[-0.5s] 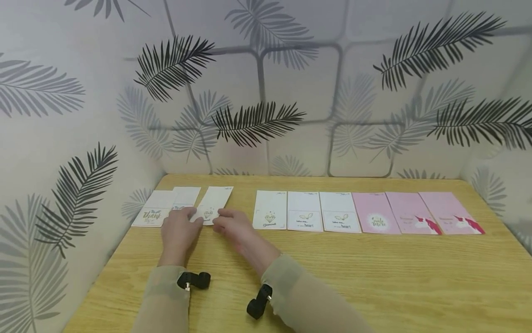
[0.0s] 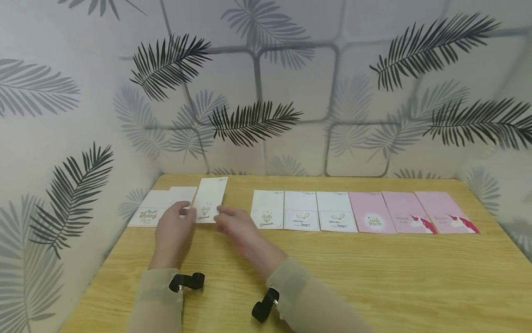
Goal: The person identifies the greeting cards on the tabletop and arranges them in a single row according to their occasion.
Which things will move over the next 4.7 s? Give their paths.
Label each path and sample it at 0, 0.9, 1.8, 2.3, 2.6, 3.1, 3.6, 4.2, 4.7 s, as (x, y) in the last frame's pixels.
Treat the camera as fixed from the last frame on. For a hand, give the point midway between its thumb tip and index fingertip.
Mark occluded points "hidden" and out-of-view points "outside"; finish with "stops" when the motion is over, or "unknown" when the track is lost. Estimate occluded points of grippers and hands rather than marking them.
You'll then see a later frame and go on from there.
white card with gold heart design: (209, 200) (232, 198) (234, 205) stops
left hand: (199, 203) (221, 200) (222, 207) (223, 208) (222, 209) (222, 210) (223, 210) (223, 210) (216, 203)
right hand: (221, 209) (247, 209) (244, 215) (239, 216) stops

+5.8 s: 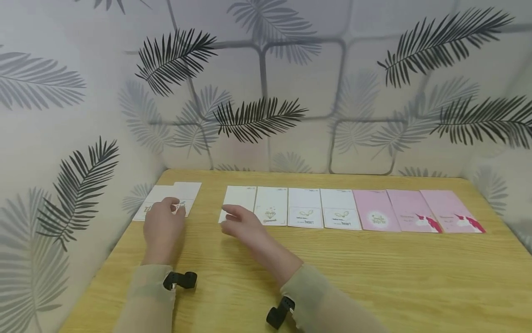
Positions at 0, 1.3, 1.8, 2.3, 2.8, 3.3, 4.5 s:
right hand: (226, 211) (203, 206) (204, 207) (202, 205) (205, 203) (206, 205) (205, 209)

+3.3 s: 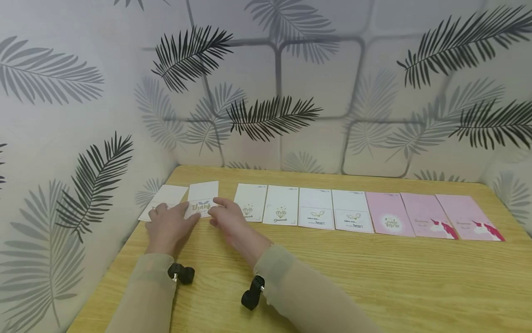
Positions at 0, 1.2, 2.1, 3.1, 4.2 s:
white thank-you card with gold lettering: (202, 199) (204, 197) (213, 194) (216, 197) (217, 199)
right hand: (217, 202) (216, 206) (230, 205) (225, 209) (216, 214)

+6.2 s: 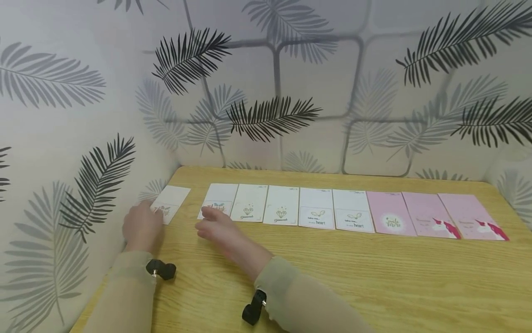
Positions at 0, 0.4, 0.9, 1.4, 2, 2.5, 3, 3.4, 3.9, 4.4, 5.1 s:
white thank-you card with gold lettering: (168, 203) (168, 204) (169, 204) (169, 203) (169, 203) (174, 196) (184, 195) (186, 197) (188, 198) stops
left hand: (164, 205) (162, 209) (165, 211) (169, 209) (160, 207) (163, 200) (172, 198) (177, 201) (177, 201) (178, 201) (189, 204)
right hand: (205, 214) (203, 217) (206, 219) (208, 218) (205, 220) (199, 214) (195, 213) (194, 213) (195, 213) (197, 213) (202, 213)

